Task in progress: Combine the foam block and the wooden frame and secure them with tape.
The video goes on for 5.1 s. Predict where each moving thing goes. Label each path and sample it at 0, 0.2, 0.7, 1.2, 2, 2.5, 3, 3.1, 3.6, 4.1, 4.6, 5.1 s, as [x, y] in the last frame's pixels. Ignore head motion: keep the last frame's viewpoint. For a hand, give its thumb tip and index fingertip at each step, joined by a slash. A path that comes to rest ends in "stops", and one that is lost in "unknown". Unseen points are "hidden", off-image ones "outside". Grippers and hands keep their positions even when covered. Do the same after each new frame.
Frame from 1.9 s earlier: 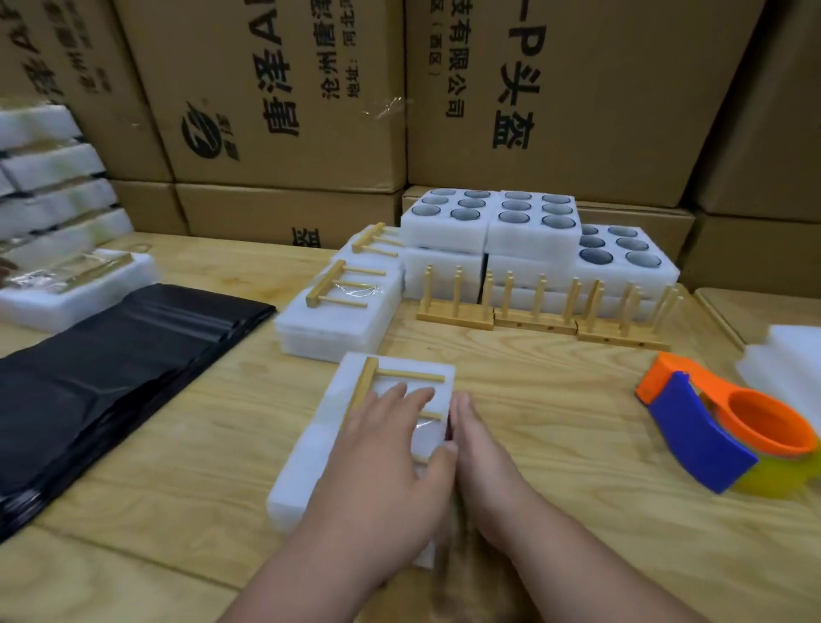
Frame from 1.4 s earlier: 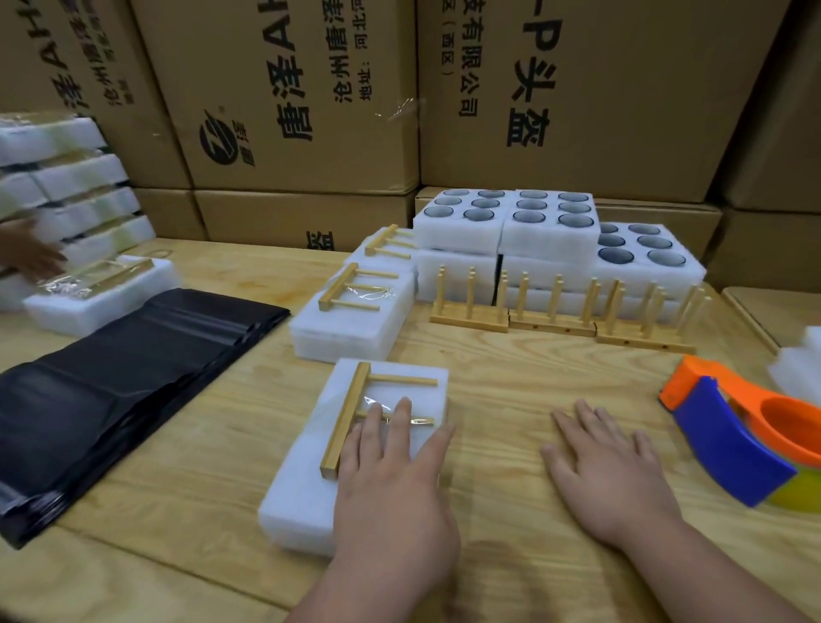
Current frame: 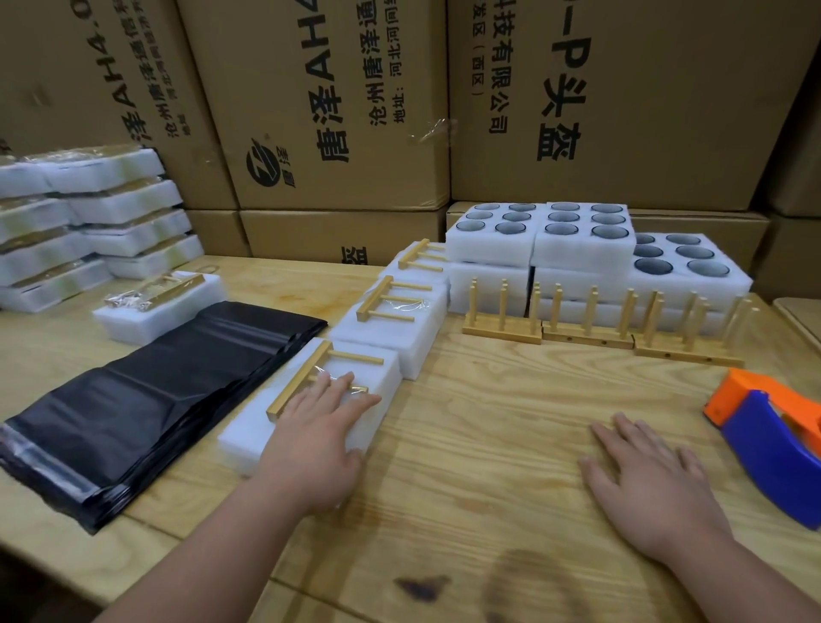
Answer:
foam block holding six glass cups: [582, 234] [582, 234] [582, 234] [582, 234] [582, 234] [578, 231] [615, 166] [620, 169] [668, 292] [647, 437] [656, 460] [680, 477]
left hand: [361, 441]/[379, 384] [367, 450]/[385, 393] [556, 516]/[543, 447] [577, 456]/[560, 404] [576, 443]/[562, 390] [574, 444]/[560, 390] [573, 444]/[558, 392] [573, 444]/[558, 392] [574, 443]/[559, 397] [554, 425]/[542, 391] [543, 419]/[541, 390] [544, 422]/[540, 392]
right hand: [586, 446]/[595, 411] [586, 447]/[595, 412] [585, 450]/[594, 415] [583, 451]/[590, 410] [596, 268]/[601, 230] [575, 259]/[557, 236] [608, 195]/[610, 170] [616, 198]/[623, 164] [670, 371]/[675, 319] [660, 551]/[654, 491] [647, 430]/[643, 400] [585, 426]/[583, 385]

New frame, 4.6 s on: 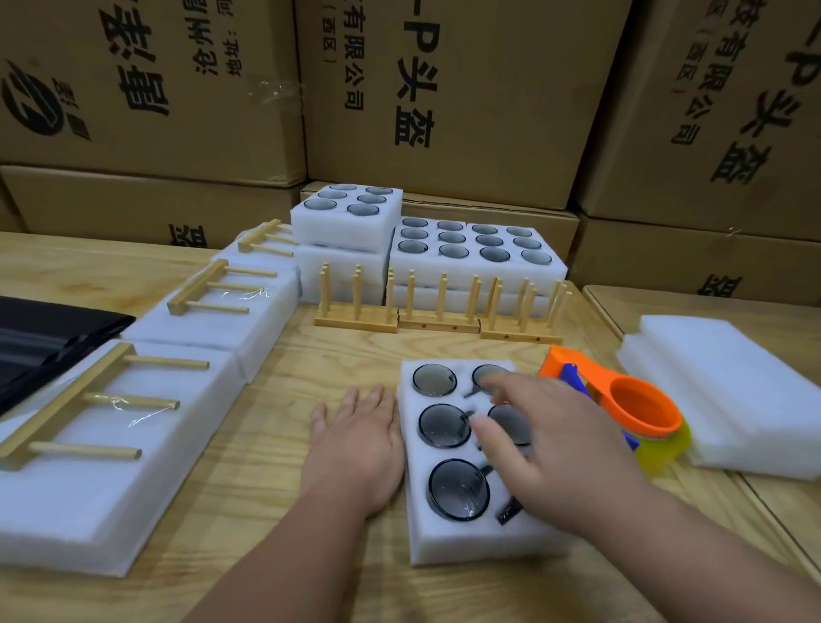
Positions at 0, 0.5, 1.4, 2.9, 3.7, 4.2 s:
foam block holding six glass cups: [477, 452] [487, 472] stops
thin white foam sheet: [734, 367] [734, 367] [734, 367] [764, 302] [515, 435] [498, 439]
right hand: [476, 416]/[477, 384] [425, 417]/[429, 372] [432, 437]/[448, 394] outside [563, 429]/[568, 428] [548, 450]/[551, 444]

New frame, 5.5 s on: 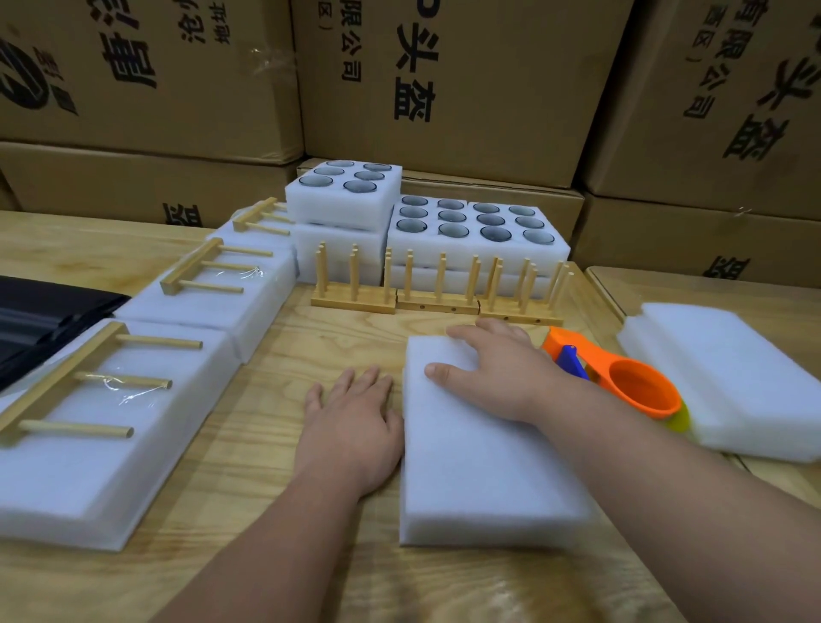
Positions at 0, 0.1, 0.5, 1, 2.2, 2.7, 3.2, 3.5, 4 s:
wooden frame with three pegs: [353, 293] [353, 293] [353, 293] [353, 293] [353, 293] [344, 302] [324, 202] [415, 245] [463, 354]
right hand: [429, 365]/[448, 326] [428, 365]/[447, 327] [427, 362]/[444, 334] [427, 321]/[442, 310] [387, 267]/[385, 251] [384, 287]/[377, 293] [374, 181]/[370, 190] [467, 249]/[465, 255] [509, 365]/[516, 357]

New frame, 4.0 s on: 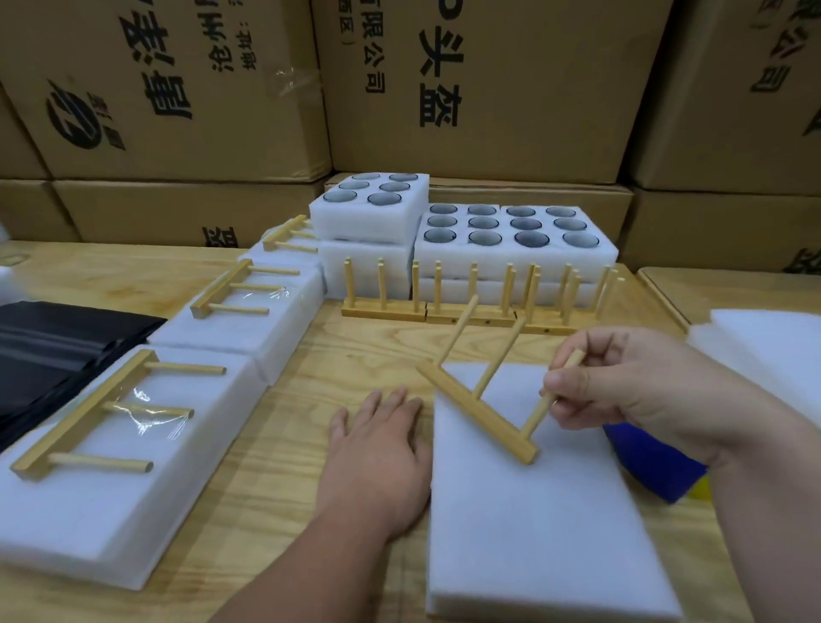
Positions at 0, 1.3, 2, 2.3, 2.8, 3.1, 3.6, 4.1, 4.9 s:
wooden frame with three pegs: [494, 383] [516, 441] stops
orange and blue tape dispenser: [661, 460] [661, 460] [667, 425] [670, 388] [713, 260] [690, 291] [639, 260] [575, 272] [543, 303]
left hand: [422, 424]/[420, 388] [432, 432]/[420, 388] [436, 432]/[422, 389] [433, 432]/[421, 388] [435, 431]/[421, 387] [419, 413]/[418, 386] [375, 355]/[397, 365] [435, 272]/[443, 240] [492, 311]/[502, 284]
right hand: [549, 397]/[557, 385] [512, 436]/[514, 434] [622, 448]/[682, 435] [635, 389]/[682, 407] [767, 228]/[708, 220] [771, 247]/[694, 245] [633, 283]/[595, 283] [557, 339]/[578, 318] [544, 373]/[546, 346]

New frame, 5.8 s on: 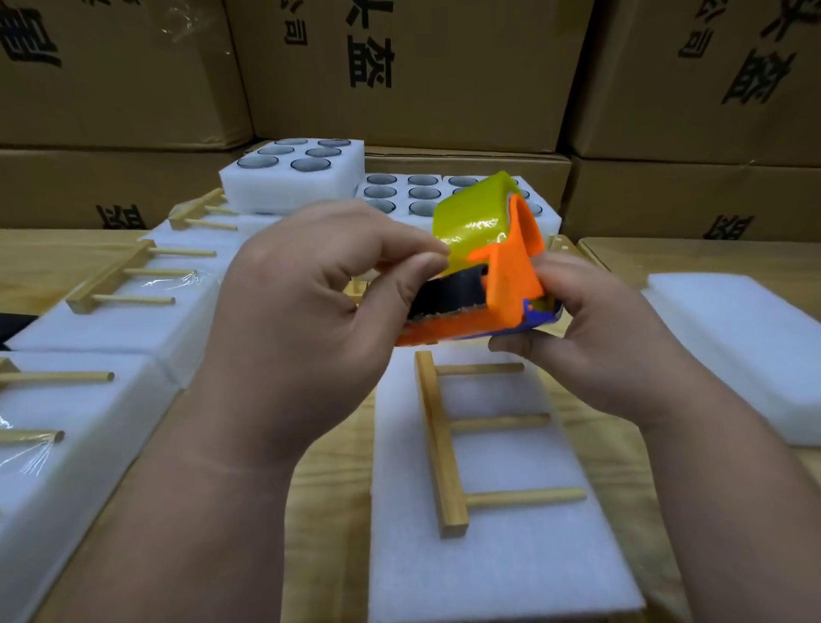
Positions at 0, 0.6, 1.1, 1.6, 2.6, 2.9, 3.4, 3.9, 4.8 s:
orange and blue tape dispenser: [481, 267] [535, 251] [557, 292] hidden hidden hidden hidden hidden [587, 358]
right hand: [490, 343]/[490, 309] [543, 324]/[568, 247] [605, 240]/[620, 192] unknown

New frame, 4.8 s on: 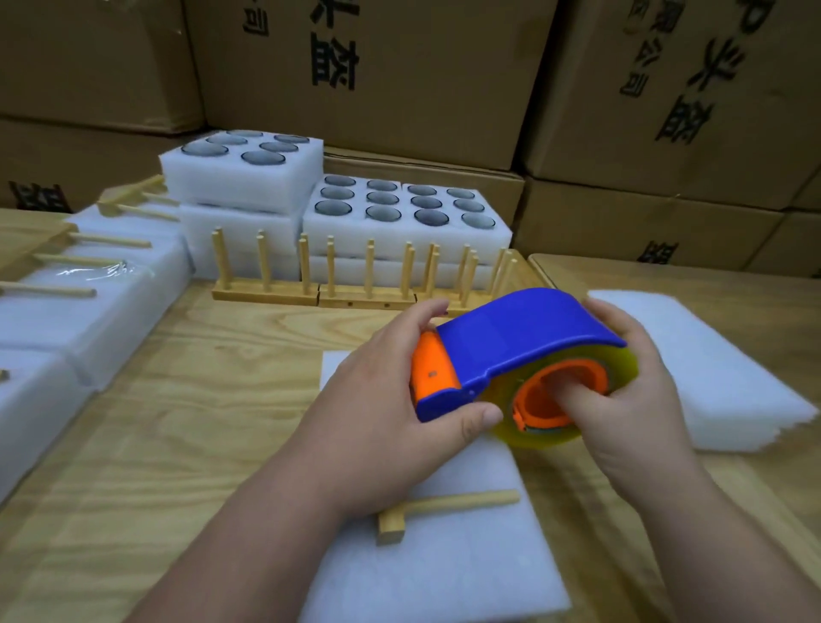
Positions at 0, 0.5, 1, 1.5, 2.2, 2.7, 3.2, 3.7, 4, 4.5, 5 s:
orange and blue tape dispenser: [526, 366] [606, 392] [610, 392] [609, 426] [633, 404] [626, 430] [637, 431] [600, 388] [569, 381] [651, 412] [557, 380]
left hand: [514, 420]/[460, 292] [493, 449]/[465, 343] [475, 401]/[484, 377] [482, 406]/[482, 370] [477, 407]/[480, 379] [470, 396]/[483, 370] [477, 401]/[492, 389] [485, 404]/[498, 395] [478, 402]/[497, 397] [474, 404]/[492, 401] [469, 403]/[473, 383]
right hand: [535, 380]/[581, 300] [646, 402]/[651, 346] [649, 412]/[658, 334] [623, 515]/[664, 339] [673, 456]/[589, 344] [651, 493]/[585, 355] [601, 398]/[658, 416] [504, 386]/[572, 359] [422, 313]/[489, 321] [539, 353]/[604, 365] [536, 377]/[561, 365]

